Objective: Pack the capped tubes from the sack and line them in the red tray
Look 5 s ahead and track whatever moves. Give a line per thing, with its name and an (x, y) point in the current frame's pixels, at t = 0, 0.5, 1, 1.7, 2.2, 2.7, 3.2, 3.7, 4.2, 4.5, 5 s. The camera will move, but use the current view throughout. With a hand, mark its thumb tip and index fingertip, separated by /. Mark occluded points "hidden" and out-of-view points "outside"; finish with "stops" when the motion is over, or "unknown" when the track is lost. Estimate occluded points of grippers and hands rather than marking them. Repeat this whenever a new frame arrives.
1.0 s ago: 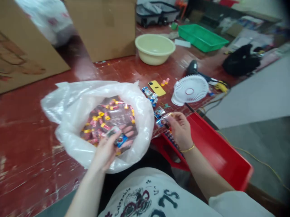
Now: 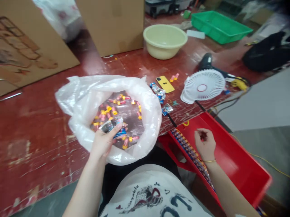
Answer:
stack of blue printed sleeves: (113, 127) (109, 134) (114, 132) (118, 131) (119, 130) (125, 131) (124, 125) (110, 129) (109, 132) (112, 134) (118, 135)
yellow-capped pink tube: hidden (131, 127) (123, 111) (126, 125) (132, 125) (144, 118) (200, 157) hidden hidden hidden hidden
yellow-capped pink tube: hidden hidden hidden hidden hidden hidden hidden hidden hidden (135, 115) (122, 117)
left hand: (122, 123)/(121, 123) (117, 130)/(117, 129) (125, 133)/(121, 132) (126, 123)/(130, 123) (129, 127)/(130, 126) (131, 123)/(133, 122) (135, 120)/(133, 117) (120, 128)/(118, 125) (116, 131)/(115, 127) (120, 130)/(122, 129) (129, 135)/(123, 136)
right hand: (192, 132)/(194, 132) (130, 131)/(126, 123) (127, 113)/(126, 110) (123, 145)/(125, 119) (126, 139)/(130, 119) (154, 115)/(157, 114) (203, 147)/(206, 154) (166, 129)/(164, 127) (127, 141)/(122, 134) (132, 118)/(130, 111) (122, 118)/(123, 110)

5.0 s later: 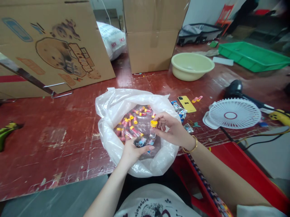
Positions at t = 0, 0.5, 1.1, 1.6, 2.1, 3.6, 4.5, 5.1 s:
stack of blue printed sleeves: (144, 143) (144, 145) (142, 141) (140, 141) (143, 142) (147, 145) (148, 141) (141, 136)
yellow-capped pink tube: (153, 128) (154, 132) (162, 136) (154, 138) (163, 132) (156, 138) (249, 186) hidden
left hand: (154, 147)/(147, 146) (156, 147)/(152, 145) (151, 136)/(148, 133) (141, 129)/(141, 128) (150, 136)/(151, 137) (158, 136)/(160, 137) (153, 140)/(154, 132) (149, 135)/(148, 133)
right hand: (153, 130)/(155, 123) (154, 129)/(158, 127) (157, 134)/(163, 134) (146, 144)/(156, 138) (157, 132)/(165, 130) (149, 150)/(155, 131) (250, 175)/(257, 184) (234, 173)/(238, 174)

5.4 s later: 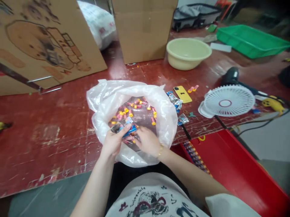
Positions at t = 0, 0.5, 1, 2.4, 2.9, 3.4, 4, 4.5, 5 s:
stack of blue printed sleeves: (124, 128) (127, 130) (138, 137) (140, 134) (144, 133) (143, 130) (129, 130) (132, 133) (135, 134)
yellow-capped pink tube: hidden (142, 132) (147, 122) (152, 127) (210, 134) (225, 191) hidden hidden hidden
yellow-capped pink tube: hidden hidden hidden hidden hidden hidden hidden (149, 113) (149, 122)
left hand: (131, 125)/(130, 125) (137, 129)/(134, 130) (146, 141)/(141, 136) (150, 132)/(150, 128) (153, 130)/(153, 125) (154, 129)/(148, 128) (137, 125)/(137, 125) (142, 133)/(140, 134) (147, 137)/(143, 137)
right hand: (137, 138)/(135, 137) (139, 134)/(136, 132) (147, 119)/(148, 118) (145, 140)/(153, 123) (217, 134)/(217, 136) (228, 175)/(228, 181) (150, 125)/(146, 126) (154, 115)/(151, 110) (152, 119)/(153, 118)

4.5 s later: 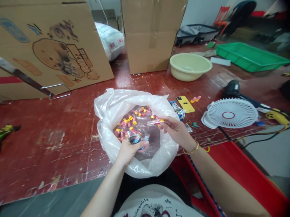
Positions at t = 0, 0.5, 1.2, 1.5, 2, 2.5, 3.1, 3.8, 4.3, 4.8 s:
stack of blue printed sleeves: (138, 141) (141, 142) (147, 141) (147, 141) (154, 140) (149, 137) (128, 139) (143, 142) stops
yellow-capped pink tube: (156, 122) (156, 132) (156, 138) (157, 136) (259, 182) outside hidden hidden hidden hidden
yellow-capped pink tube: hidden hidden hidden hidden hidden hidden hidden (156, 128) (160, 131) (158, 135)
left hand: (148, 141)/(146, 142) (153, 146)/(149, 146) (158, 136)/(159, 136) (158, 136)/(158, 138) (163, 139)/(163, 134) (163, 138)/(156, 134) (136, 137)/(135, 135) (153, 147)/(145, 145) (148, 139)/(146, 138) (150, 143)/(146, 142)
right hand: (160, 124)/(157, 119) (158, 128)/(160, 127) (150, 149)/(155, 132) (154, 145)/(158, 132) (262, 178)/(262, 183) (248, 205)/(252, 213) (138, 137)/(136, 133) (155, 124)/(157, 124) (158, 126)/(161, 126) (154, 131)/(155, 130)

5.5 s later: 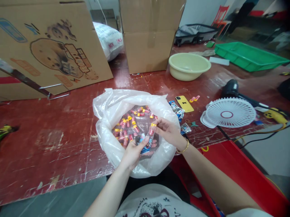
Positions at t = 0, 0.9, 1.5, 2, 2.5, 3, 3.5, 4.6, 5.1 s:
stack of blue printed sleeves: (143, 143) (146, 142) (144, 140) (142, 137) (136, 139) (138, 141) (142, 142) (142, 141) (145, 137)
yellow-capped pink tube: (151, 132) (156, 137) outside hidden hidden hidden hidden hidden hidden
yellow-capped pink tube: hidden hidden hidden hidden hidden (150, 121) (149, 127) (152, 136) (271, 208)
left hand: (150, 137)/(151, 138) (156, 142)/(154, 140) unknown
right hand: (151, 132)/(154, 128) (153, 145)/(158, 135) outside (247, 191)/(248, 189) (155, 128)/(152, 126) (150, 126)/(154, 114) (149, 132)/(151, 124) (146, 149)/(153, 133) (275, 195)/(281, 205)

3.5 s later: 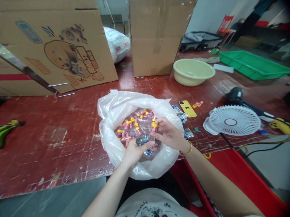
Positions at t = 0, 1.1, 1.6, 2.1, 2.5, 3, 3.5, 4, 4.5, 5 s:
stack of blue printed sleeves: (145, 143) (145, 142) (148, 139) (142, 138) (138, 137) (132, 140) (140, 143) (141, 144) stops
yellow-capped pink tube: (153, 129) (155, 138) outside hidden hidden hidden hidden hidden hidden hidden
yellow-capped pink tube: hidden hidden hidden hidden hidden (145, 130) (155, 123) (153, 129) (150, 138) (154, 140)
right hand: (153, 134)/(155, 127) (150, 151)/(157, 136) (281, 208)/outside outside (172, 141)/(168, 138) (148, 133)/(146, 128) (154, 130)/(158, 115) (153, 134)/(152, 125) (146, 153)/(151, 133) (149, 151)/(154, 134)

